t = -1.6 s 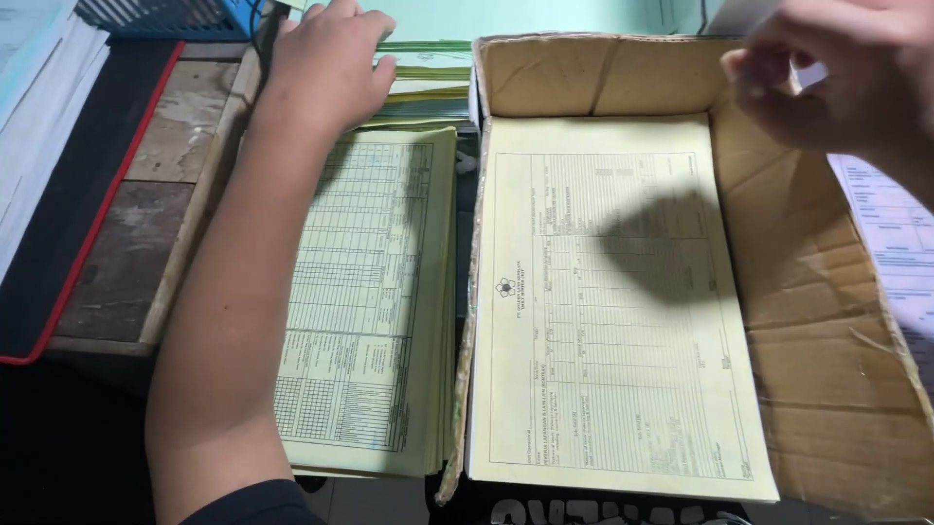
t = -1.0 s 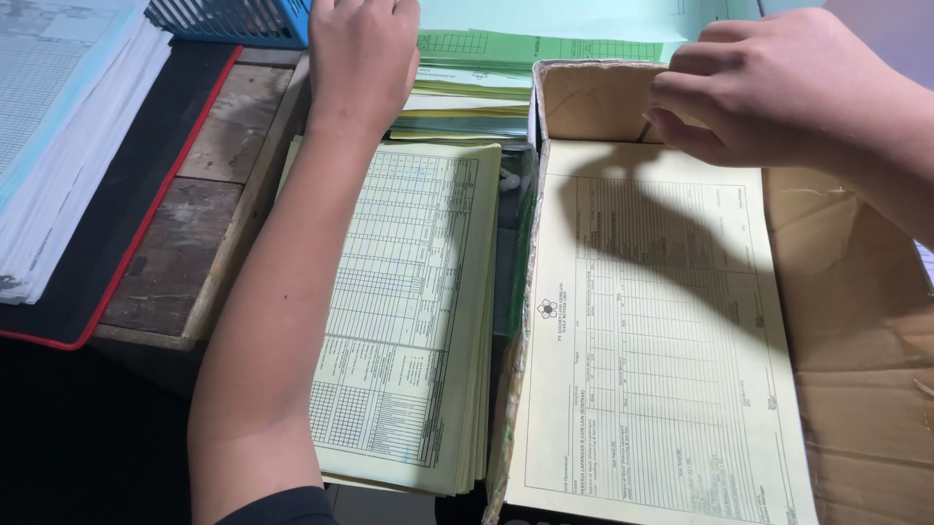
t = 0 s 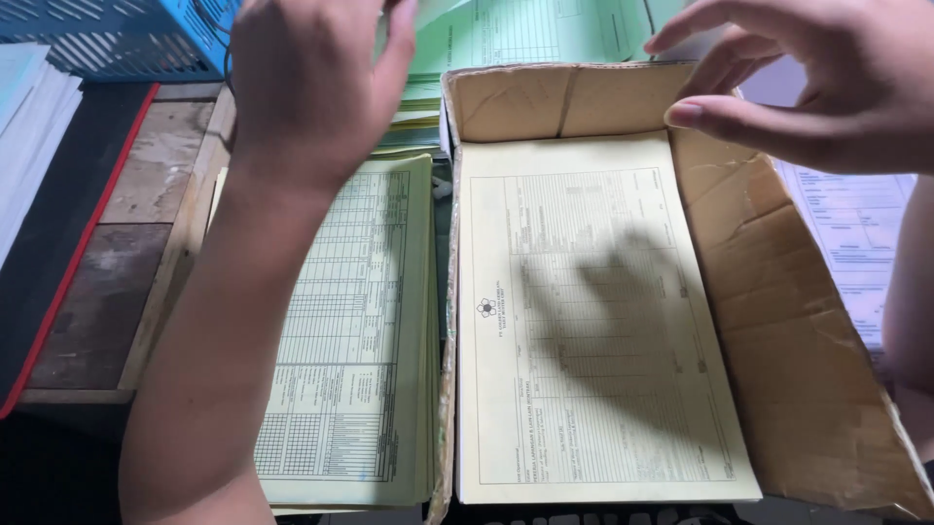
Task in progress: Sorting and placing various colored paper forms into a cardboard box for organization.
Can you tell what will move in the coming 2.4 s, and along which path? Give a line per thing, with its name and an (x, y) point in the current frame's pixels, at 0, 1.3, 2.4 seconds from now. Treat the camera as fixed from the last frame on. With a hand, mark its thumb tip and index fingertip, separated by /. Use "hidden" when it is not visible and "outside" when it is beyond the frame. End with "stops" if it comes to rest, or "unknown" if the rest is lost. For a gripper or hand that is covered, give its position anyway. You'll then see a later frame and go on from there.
left hand: (433, 5)/(397, 20) (560, 518)/(644, 351) (523, 449)/(512, 465)
right hand: (675, 120)/(652, 45) (776, 159)/(728, 173) (710, 158)/(689, 158)

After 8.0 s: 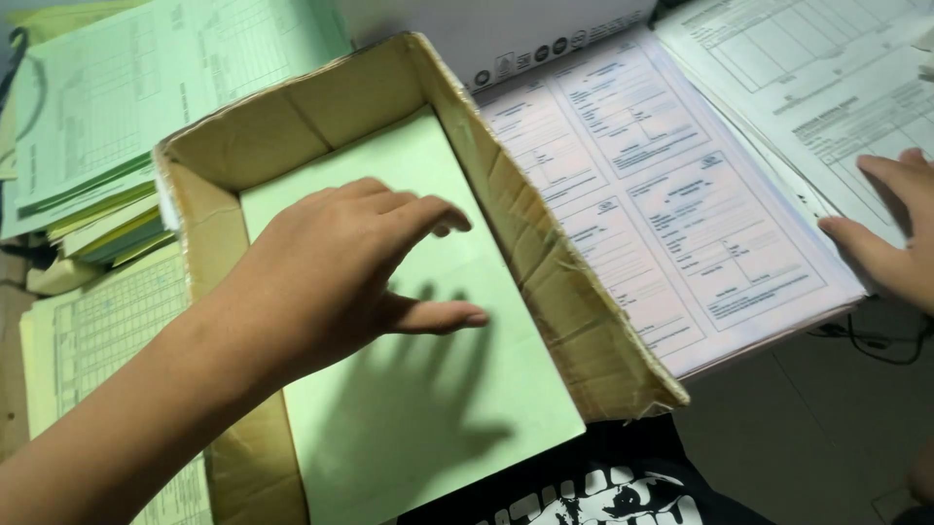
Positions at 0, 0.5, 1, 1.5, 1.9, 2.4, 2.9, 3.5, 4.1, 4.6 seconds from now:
white material request form: (825, 95) (908, 86) (868, 85) (636, 174) (537, 236) (374, 244) (352, 288) (396, 311) (396, 305) (390, 302)
left hand: (480, 329)/(453, 235) (678, 345)/(659, 257) (695, 239)/(800, 131) (617, 177)/(620, 188) (384, 237)/(375, 253) (260, 347)/(301, 302) (296, 380)/(271, 393) (300, 389)/(301, 322) (366, 405)/(360, 345) (389, 514)/(411, 381)
right hand: (828, 225)/(863, 157) (899, 158)/(907, 167) (857, 164)/(848, 156) (667, 324)/(661, 250) (617, 184)/(599, 129) (470, 213)/(461, 203) (347, 221)/(405, 220) (380, 229)/(394, 203) (390, 239)/(397, 214) (385, 238)/(391, 212)

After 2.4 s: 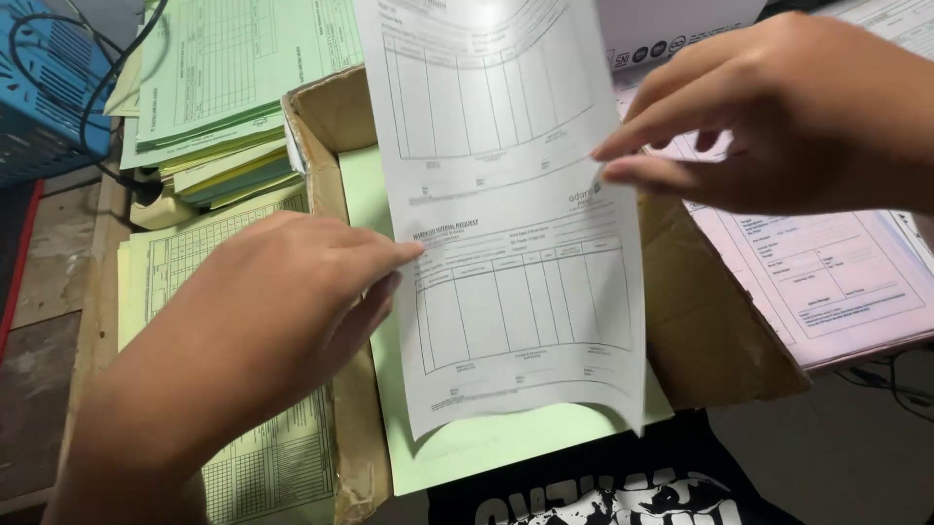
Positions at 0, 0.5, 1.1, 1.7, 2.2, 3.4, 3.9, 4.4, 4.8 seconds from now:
white material request form: (504, 211) (458, 257) (492, 286) (492, 280) (488, 276) (472, 281) (473, 282) (503, 280) (503, 280)
left hand: (391, 294)/(427, 258) (402, 335)/(375, 346) (401, 346)/(407, 283) (455, 372)/(450, 315) (457, 485)/(500, 355) (461, 448)/(477, 375) (493, 457)/(493, 374) (520, 500)/(519, 385) (728, 411)/(782, 310)
right hand: (618, 187)/(606, 178) (467, 190)/(514, 198) (490, 203)/(499, 183) (499, 214)/(501, 193) (495, 213)/(495, 191) (504, 259)/(480, 215) (623, 447)/(543, 347) (776, 374)/(716, 240) (774, 383)/(725, 268)

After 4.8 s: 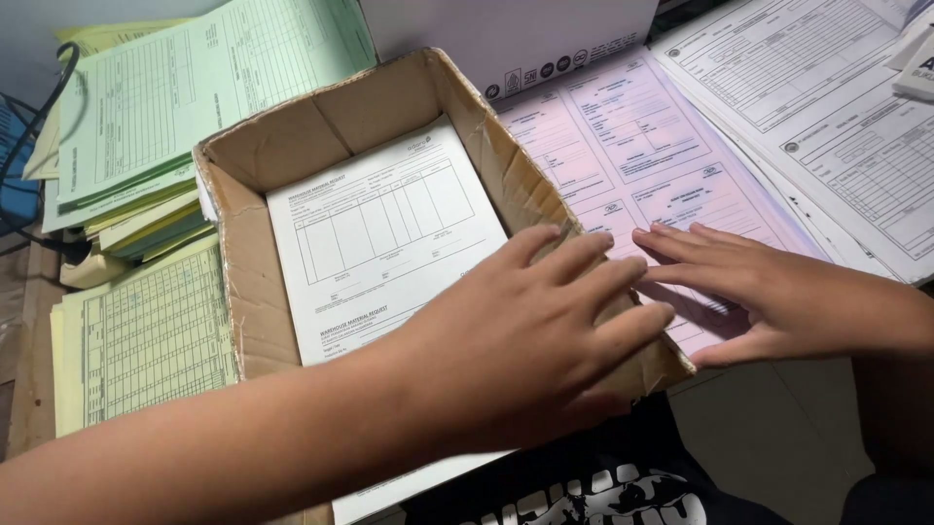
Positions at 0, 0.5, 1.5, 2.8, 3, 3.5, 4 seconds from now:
pink four-panel form: (628, 190) (628, 190) (633, 192) (378, 246) (377, 273) (401, 302) (399, 292)
left hand: (623, 409)/(657, 309) (602, 283)/(608, 243) (570, 237)/(572, 260) (259, 439)/(297, 343) (338, 502)/(340, 424) (355, 468)/(352, 467) (358, 462)/(351, 465)
right hand: (697, 369)/(638, 266) (682, 383)/(627, 257) (729, 259)/(735, 278) (588, 307)/(530, 297) (547, 356)/(505, 334) (608, 455)/(488, 368) (591, 438)/(484, 362)

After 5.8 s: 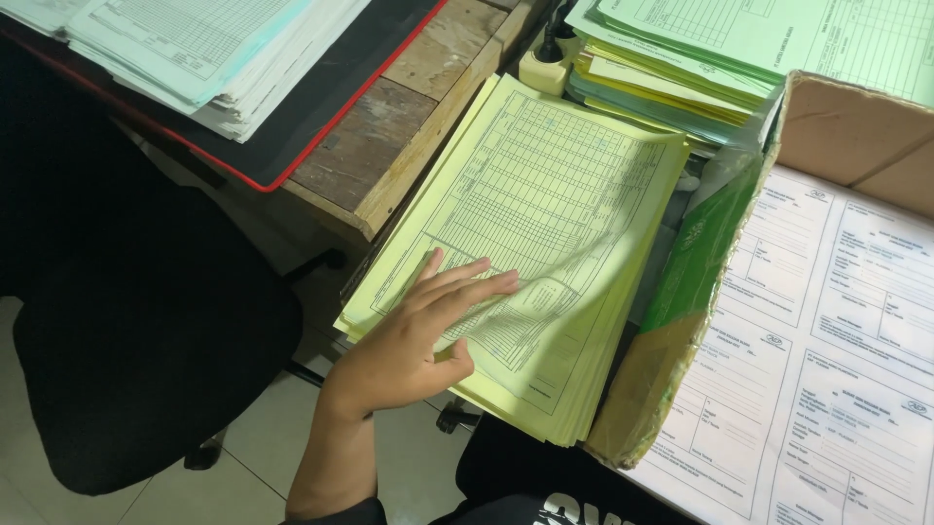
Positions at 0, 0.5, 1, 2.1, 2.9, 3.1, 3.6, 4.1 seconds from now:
yellow grid table form: (525, 248) (517, 253) (536, 225) (522, 213) (906, 281) outside outside (809, 343)
left hand: (469, 343)/(516, 282) (509, 391)/(528, 291) (458, 317)/(464, 213) (456, 300)/(459, 271) (773, 368)/(930, 350) (895, 444)/outside (736, 408)/(851, 391) (686, 458)/(670, 450)

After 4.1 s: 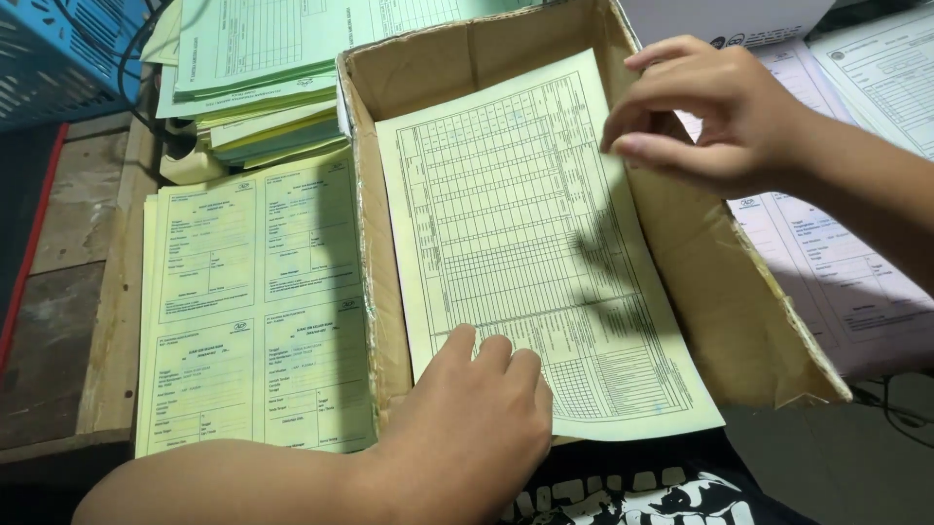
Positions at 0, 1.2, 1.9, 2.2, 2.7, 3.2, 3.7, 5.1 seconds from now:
yellow grid table form: (525, 255) (525, 262) (532, 274) stops
green printed table form: (321, 32) (321, 32) (321, 32) (321, 32) (321, 32) (340, 15) (355, 10) (645, 293)
left hand: (510, 417)/(500, 418) (564, 457)/(524, 384) (354, 113)/(368, 87) (299, 104)/(297, 64) (275, 73)/(277, 38) (260, 50)/(278, 60) (256, 61)/(269, 46) (546, 368)/(542, 252)
right hand: (625, 150)/(612, 154) (585, 388)/(557, 312) (577, 385)/(523, 294) (574, 385)/(521, 297) (572, 378)/(527, 296) (572, 375)/(529, 302) (570, 375)/(526, 300) (646, 171)/(628, 179)

